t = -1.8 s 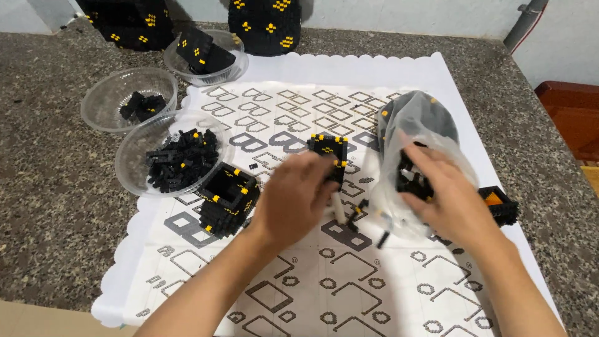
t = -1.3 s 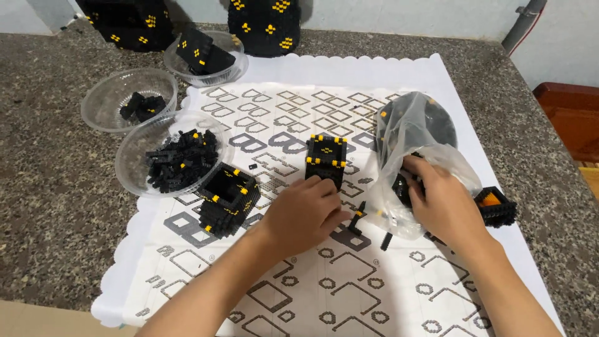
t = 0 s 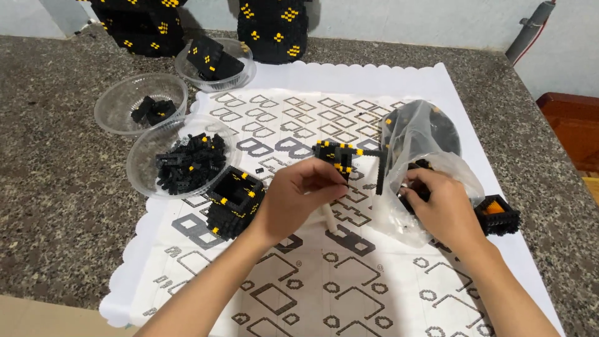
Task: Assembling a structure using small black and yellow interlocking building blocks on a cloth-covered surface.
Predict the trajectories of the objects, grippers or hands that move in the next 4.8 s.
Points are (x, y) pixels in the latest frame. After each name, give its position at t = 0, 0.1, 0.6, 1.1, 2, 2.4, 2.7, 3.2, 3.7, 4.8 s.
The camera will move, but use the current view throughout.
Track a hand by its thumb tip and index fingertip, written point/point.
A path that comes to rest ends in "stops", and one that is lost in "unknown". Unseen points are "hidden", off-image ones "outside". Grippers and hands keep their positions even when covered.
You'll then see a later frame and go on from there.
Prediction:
thin black and yellow block frame: (363, 168) (362, 171) (360, 169) (362, 170) (359, 177) (371, 186) (373, 187) (377, 189) (373, 190) (359, 216)
left hand: (344, 190)/(342, 180) (346, 191)/(339, 180) (342, 189)/(335, 181) (343, 191)/(339, 182) (349, 198)/(348, 184) (359, 208)/(360, 190) (361, 209)/(360, 190) (362, 209)/(359, 189) (356, 210)/(355, 190) (319, 217)/(323, 218)
right hand: (406, 191)/(404, 179) (405, 194)/(404, 181) (406, 190)/(401, 176) (401, 192)/(395, 182) (370, 221)/(371, 195) (370, 213)/(379, 191) (371, 210)/(380, 191) (372, 207)/(378, 192) (369, 216)/(372, 191) (364, 240)/(354, 204)

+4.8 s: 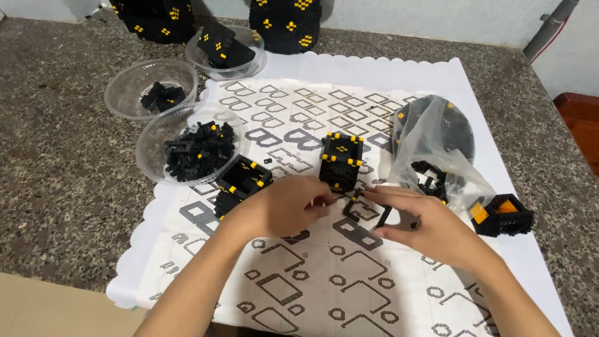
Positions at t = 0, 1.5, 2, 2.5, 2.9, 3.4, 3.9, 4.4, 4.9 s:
small white plastic hammer: hidden (373, 214) (365, 200) (370, 210) (373, 213) (365, 191) (347, 215) hidden hidden
thin black and yellow block frame: (369, 209) (376, 210) (373, 212) (374, 216) (375, 215) (375, 216) (378, 212) (386, 209) (412, 203)
left hand: (327, 208)/(331, 210) (363, 216)/(368, 211) (353, 204)/(359, 196) (358, 211)/(365, 202) (366, 217)/(370, 215) (351, 196)/(357, 186) (354, 196)/(358, 186) (366, 210)/(369, 177) (378, 201)/(380, 186)
right hand: (373, 234)/(363, 197) (384, 230)/(366, 200) (392, 232)/(370, 197) (387, 229)/(372, 195) (387, 231)/(369, 197) (391, 233)/(371, 195) (386, 232)/(367, 192) (385, 231)/(372, 180) (389, 216)/(389, 170)

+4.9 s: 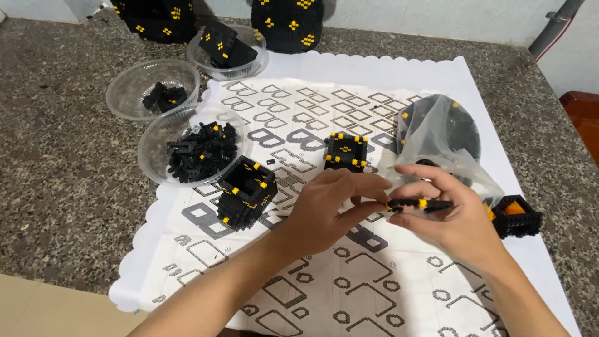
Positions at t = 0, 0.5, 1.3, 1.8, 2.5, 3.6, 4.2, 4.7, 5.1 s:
thin black and yellow block frame: (418, 204) (422, 211) (421, 205) (418, 202) (410, 201) (392, 183) (385, 178) stops
tiny black block: hidden hidden hidden hidden (394, 217) (382, 202) (377, 197) stops
left hand: (384, 203)/(386, 187) (382, 203)/(385, 199) (384, 204)/(382, 195) (383, 203)/(381, 185) (380, 203)/(377, 177) (365, 189)/(359, 166) (360, 183)/(357, 160) stops
right hand: (395, 218)/(394, 170) (391, 218)/(394, 177) (400, 210)/(403, 180) (399, 207)/(402, 180) (400, 204)/(392, 183) (415, 198)/(401, 184) (434, 204)/(430, 190) (427, 219)/(415, 199) (425, 211)/(415, 201)

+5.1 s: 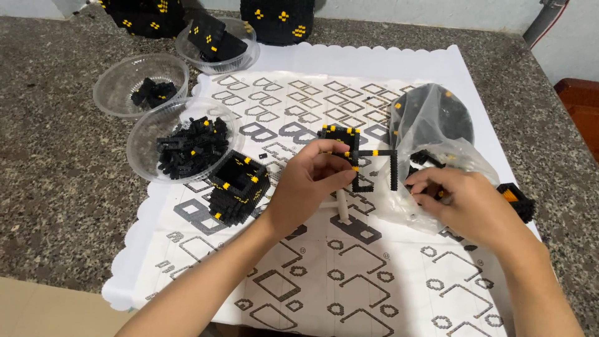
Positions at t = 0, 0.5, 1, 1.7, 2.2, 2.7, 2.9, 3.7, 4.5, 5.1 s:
small white plastic hammer: (341, 204) (340, 204) hidden hidden hidden hidden hidden hidden hidden (334, 194)
thin black and yellow block frame: (374, 170) (375, 165) (380, 197) (381, 175) (381, 176) (382, 176) (382, 176) (382, 178) (367, 199) (364, 202)
tiny black block: (367, 188) (368, 184) (367, 213) (369, 193) hidden hidden hidden hidden hidden hidden
tiny yellow block: hidden hidden hidden (385, 191) (384, 192) (380, 192) (380, 193) (378, 195) (360, 214) (359, 213)
left hand: (351, 175)/(348, 152) (351, 172)/(348, 150) (357, 193)/(360, 172) (355, 180)/(366, 168) (366, 200)/(364, 164) (369, 203)/(366, 163) (369, 201)/(366, 163) (368, 203)/(364, 165) (358, 207)/(357, 182) (327, 194)/(333, 188)
right hand: (418, 201)/(408, 191) (379, 216)/(399, 227) (408, 189)/(400, 201) (387, 200)/(375, 193) (386, 200)/(381, 189) (378, 201)/(381, 190) (378, 202)/(380, 191) (378, 206)/(382, 175) (374, 220)/(372, 181) (372, 224)/(368, 184)

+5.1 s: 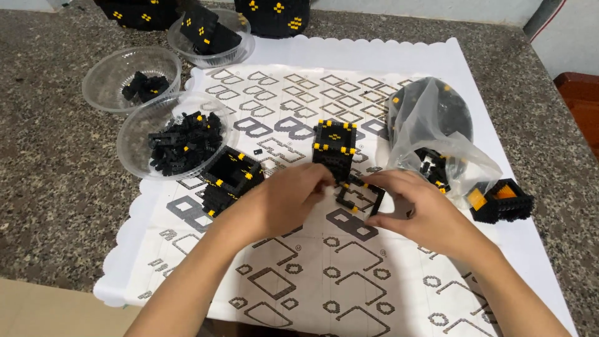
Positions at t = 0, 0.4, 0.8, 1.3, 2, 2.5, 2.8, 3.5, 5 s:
small white plastic hammer: (329, 191) (360, 198) (364, 194) (367, 218) (356, 182) (349, 197) (349, 213) (340, 189) (338, 199)
thin black and yellow block frame: (360, 198) (366, 203) (365, 203) (364, 207) (357, 213) (359, 211) (360, 212) (373, 187) (357, 155)
clear plastic bag of blocks: (436, 146) (436, 146) (436, 146) (436, 146) (436, 146) (436, 146) (436, 146) (436, 146) (428, 157)
tiny yellow block: (355, 210) (359, 214) (359, 212) (360, 219) (360, 228) (360, 225) (361, 226) (372, 202) (358, 173)
left hand: (322, 191)/(329, 185) (359, 198)/(364, 197) (358, 198)/(354, 202) (365, 224)/(361, 224) (353, 185)/(349, 189) (346, 201)/(344, 205) (342, 216)/(343, 216) (329, 192)/(341, 178) (341, 166)/(345, 166)
right hand: (369, 221)/(365, 181) (373, 225)/(368, 186) (374, 227)/(369, 185) (372, 229)/(364, 183) (369, 232)/(359, 186) (370, 231)/(361, 184) (371, 232)/(362, 185) (390, 204)/(380, 172) (457, 137)/(459, 140)

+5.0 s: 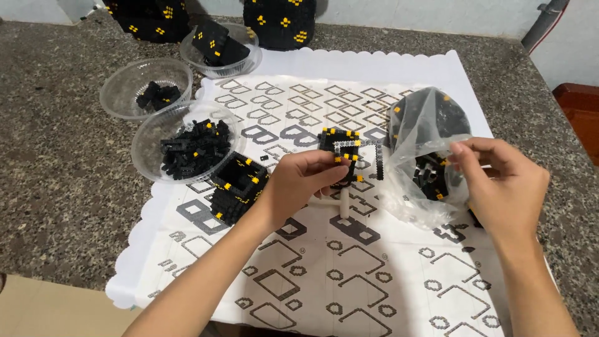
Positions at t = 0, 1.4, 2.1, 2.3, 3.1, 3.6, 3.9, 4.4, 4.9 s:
tiny black block: hidden hidden hidden hidden (415, 161) (425, 158) (420, 165) (391, 188) (397, 185)
right hand: (455, 144)/(457, 148) (417, 183)/(414, 151) (415, 180)/(413, 153) (416, 175)/(416, 153) (425, 166)/(426, 149) (425, 176)/(433, 155) (418, 178)/(421, 159) (395, 196)/(388, 188) (401, 192)/(395, 181)

